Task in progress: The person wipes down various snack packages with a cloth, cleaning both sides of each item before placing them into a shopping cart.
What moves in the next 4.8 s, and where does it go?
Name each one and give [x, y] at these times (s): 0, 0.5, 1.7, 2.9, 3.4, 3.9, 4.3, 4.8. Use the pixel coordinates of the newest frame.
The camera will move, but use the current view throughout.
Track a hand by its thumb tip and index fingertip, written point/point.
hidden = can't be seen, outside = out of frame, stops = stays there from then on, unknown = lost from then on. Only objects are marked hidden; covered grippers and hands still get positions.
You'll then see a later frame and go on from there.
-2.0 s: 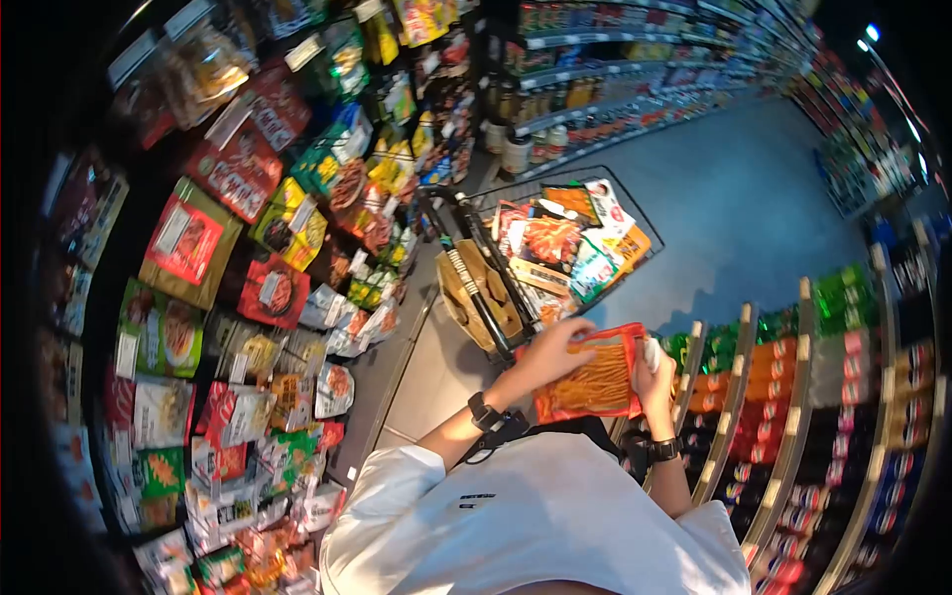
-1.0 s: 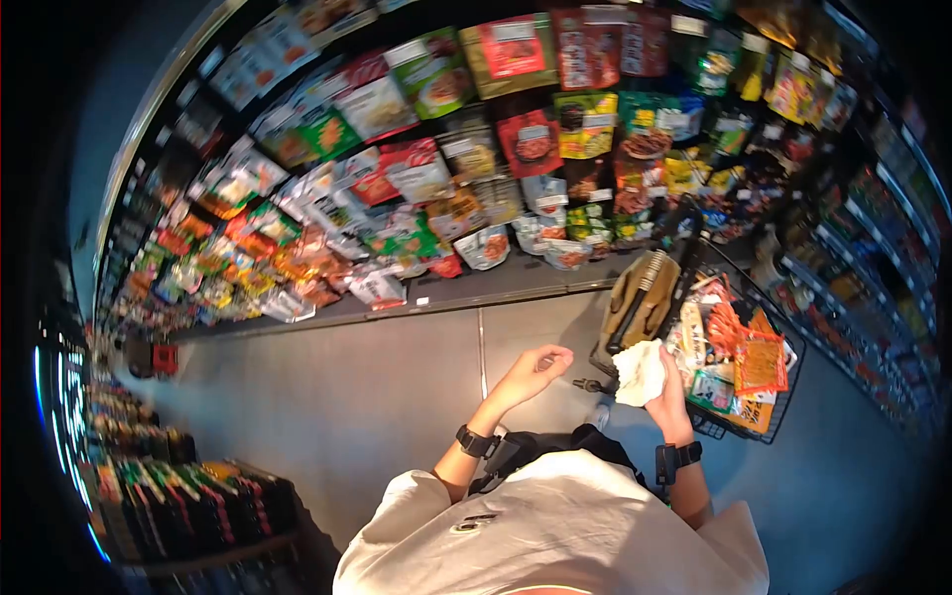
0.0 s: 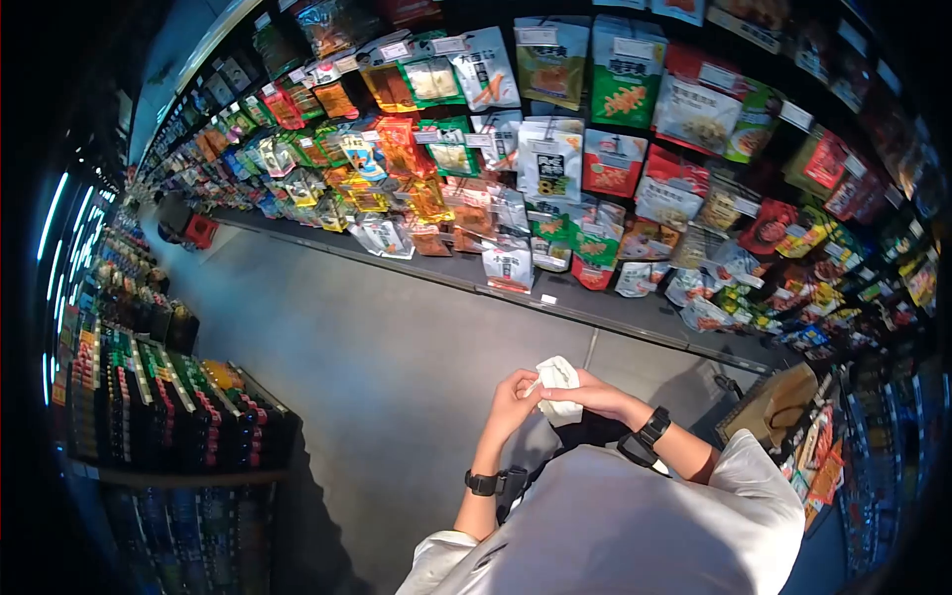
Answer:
white cloth: [559, 390] [505, 278] [350, 190] [357, 170] [333, 195] [314, 283] [311, 304] [310, 251]
blue and cream snack pouch: [361, 156] [361, 156] [361, 156] [344, 179] [348, 218] [331, 300] [338, 306] [351, 262]
left hand: [546, 386]/[542, 380] [489, 271]/[487, 273] [312, 209]/[321, 213] [329, 174]/[341, 175] [329, 214]/[344, 214] [316, 293]/[328, 294] [320, 299]/[333, 301] [341, 234]/[351, 262]
right hand: [547, 393]/[536, 384] [508, 274]/[500, 272] [348, 186]/[351, 189] [354, 167]/[359, 168] [325, 203]/[336, 187] [306, 289]/[314, 275] [306, 305]/[311, 305] [302, 259]/[312, 241]

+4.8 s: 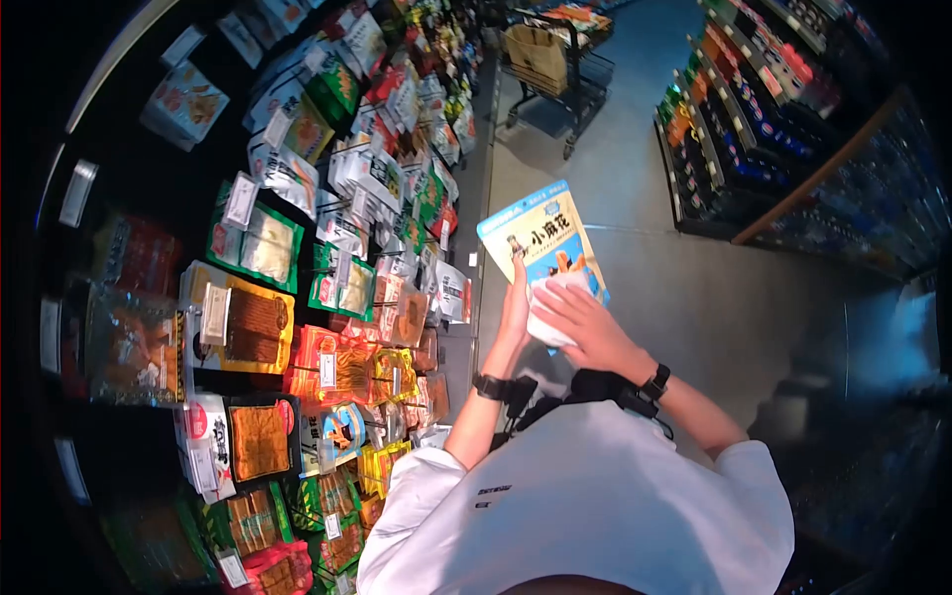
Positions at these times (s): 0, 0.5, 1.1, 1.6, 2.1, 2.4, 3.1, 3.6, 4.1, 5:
white cloth: [553, 312] [646, 217] [723, 192] [734, 168] [704, 104] [698, 81] [674, 23] outside outside outside
blue and cream snack pouch: [544, 260] [598, 196] [696, 162] [705, 137] [671, 87] [673, 69] [653, 18] [627, 1] outside outside
left hand: [519, 258]/[547, 255] [569, 190]/[589, 188] [675, 139]/[676, 152] [686, 111]/[691, 128] [652, 67]/[661, 82] [656, 72]/[633, 70] [652, 8]/[652, 20] outside/[629, 2] outside outside
right hand: [566, 339]/[540, 308] [644, 257]/[642, 217] [723, 185]/[710, 185] [731, 155]/[720, 153] [698, 93]/[689, 94] [689, 76]/[689, 78] [670, 25]/[672, 21] outside outside outside

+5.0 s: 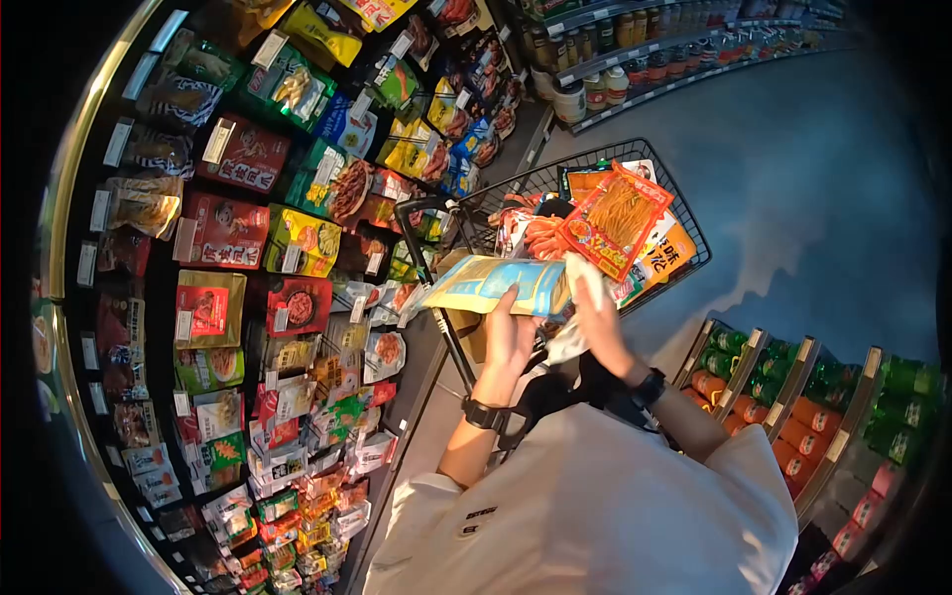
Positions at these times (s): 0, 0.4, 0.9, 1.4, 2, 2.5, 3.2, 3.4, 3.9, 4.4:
white cloth: [577, 305] [527, 361] [527, 376] [516, 409] [679, 281] [634, 229] [474, 375] [409, 489] [354, 568] [325, 565]
blue and cream snack pouch: [491, 286] [448, 282] [445, 314] [435, 316] [525, 230] [595, 286] [595, 286] [595, 286] hidden hidden
left hand: [514, 286]/[518, 271] [464, 303]/[467, 286] [454, 361]/[454, 333] [455, 347]/[465, 326] [549, 271]/[521, 245] [560, 358]/[547, 346] [450, 540]/[454, 524] [421, 559]/[437, 537] [354, 570]/[352, 562] [333, 575]/[322, 562]
right hand: [578, 284]/[575, 268] [513, 355]/[502, 323] [515, 346]/[521, 315] [506, 391]/[504, 381] [685, 253]/[667, 256] [630, 245]/[628, 229] [476, 395]/[485, 364] [411, 499]/[410, 479] [359, 573]/[355, 568] [324, 564]/[323, 555]

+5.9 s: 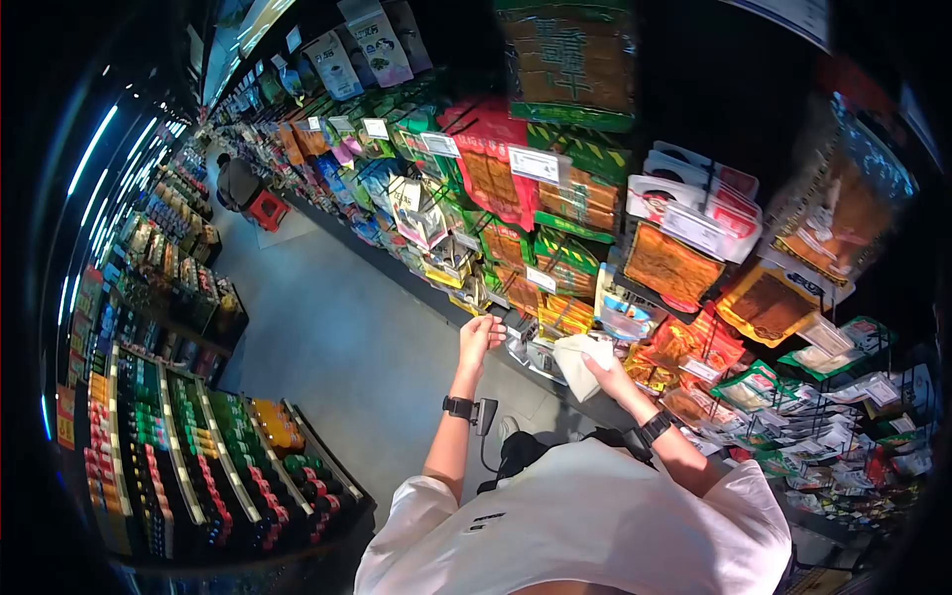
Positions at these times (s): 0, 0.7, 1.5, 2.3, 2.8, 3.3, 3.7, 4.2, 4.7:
white cloth: [582, 361] [487, 316] [494, 210] [513, 216] [500, 236] [434, 316] [467, 418] outside outside
pink-red dried tofu packet: [489, 167] [489, 167] [492, 155] [475, 195] [480, 248] [449, 336] [450, 427] [526, 594] outside
left hand: [489, 314]/[499, 320] [439, 281]/[442, 288] [470, 189]/[454, 163] [463, 208]/[459, 197] [451, 258]/[459, 239] [428, 344]/[450, 306] [445, 430]/[476, 407] outside/[575, 582] outside
right hand: [584, 359]/[580, 350] [492, 340]/[499, 323] [499, 229]/[498, 213] [511, 236]/[510, 225] [498, 264]/[501, 224] [422, 335]/[424, 307] [457, 419]/[471, 396] outside outside

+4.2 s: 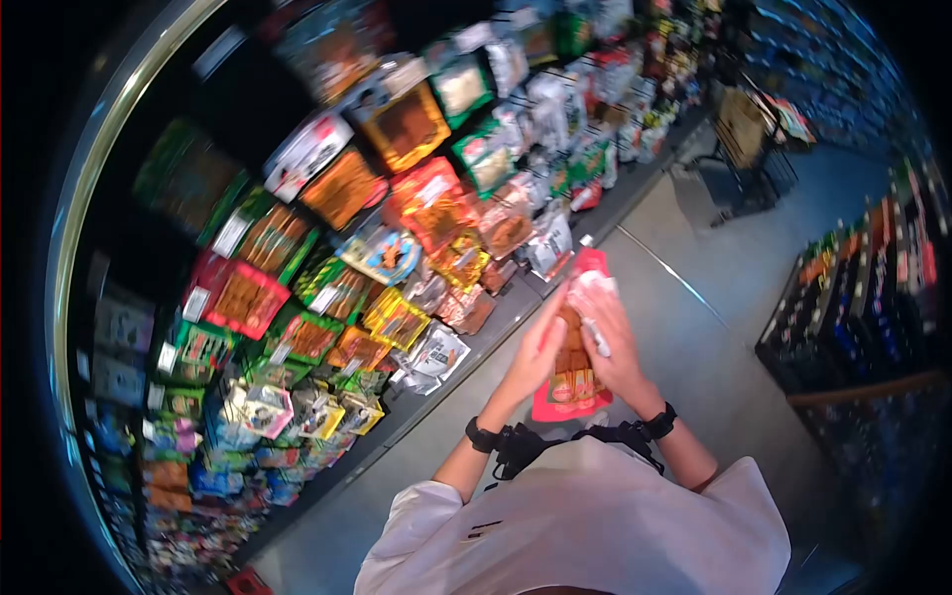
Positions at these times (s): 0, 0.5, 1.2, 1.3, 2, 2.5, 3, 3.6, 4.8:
white cloth: [593, 305] [706, 296] [728, 224] [759, 218] [826, 198] [827, 155] [824, 119] [852, 157] [819, 101]
pink-red dried tofu packet: [574, 342] [678, 271] [724, 223] [730, 216] [788, 188] [807, 200] [803, 196] [816, 175] [784, 119]
left hand: [566, 324]/[554, 285] [675, 233]/[688, 240] [703, 173]/[724, 186] [717, 163]/[737, 175] [825, 159]/[826, 174] [819, 134]/[826, 162] [809, 150]/[815, 154] [843, 137]/[842, 136] [794, 72]/[794, 76]
right hand: [587, 330]/[577, 299] [692, 332]/[694, 286] [720, 248]/[725, 204] [750, 231]/[765, 201] [820, 202]/[826, 192] [816, 156]/[820, 145] [819, 120]/[819, 119] [855, 153]/[849, 154] [810, 101]/[812, 103]

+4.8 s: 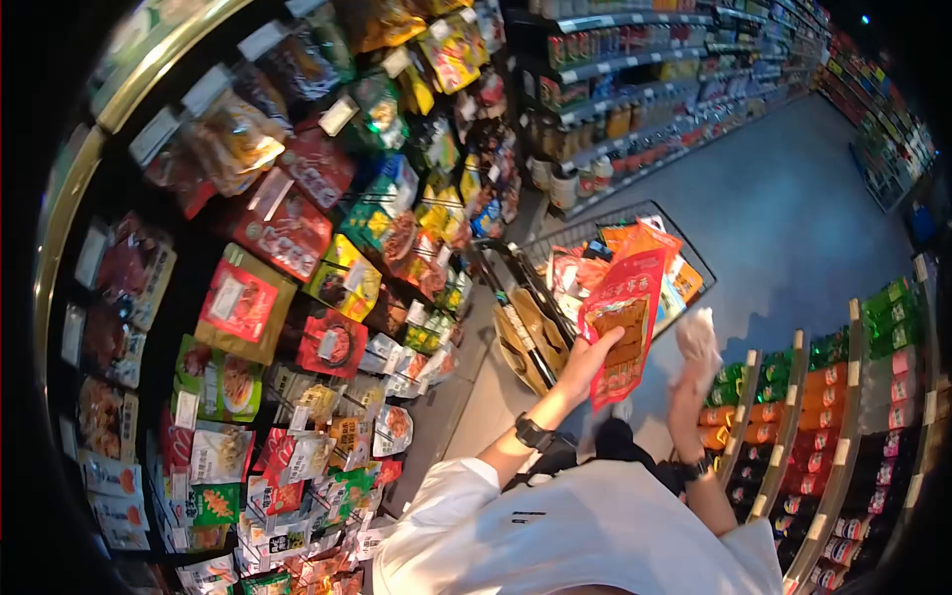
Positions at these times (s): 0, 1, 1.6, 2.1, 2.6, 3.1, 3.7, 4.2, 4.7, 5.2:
white cloth: [698, 342] [639, 305] [524, 559] outside outside outside outside outside outside outside
pink-red dried tofu packet: [620, 324] [617, 246] [617, 246] [617, 246] hidden hidden hidden hidden hidden hidden
left hand: [617, 329]/[623, 318] [605, 329]/[599, 326] outside outside outside outside outside outside outside outside
right hand: [667, 367]/[675, 353] [635, 302]/[627, 297] [516, 565]/[506, 559] outside outside outside outside outside outside outside

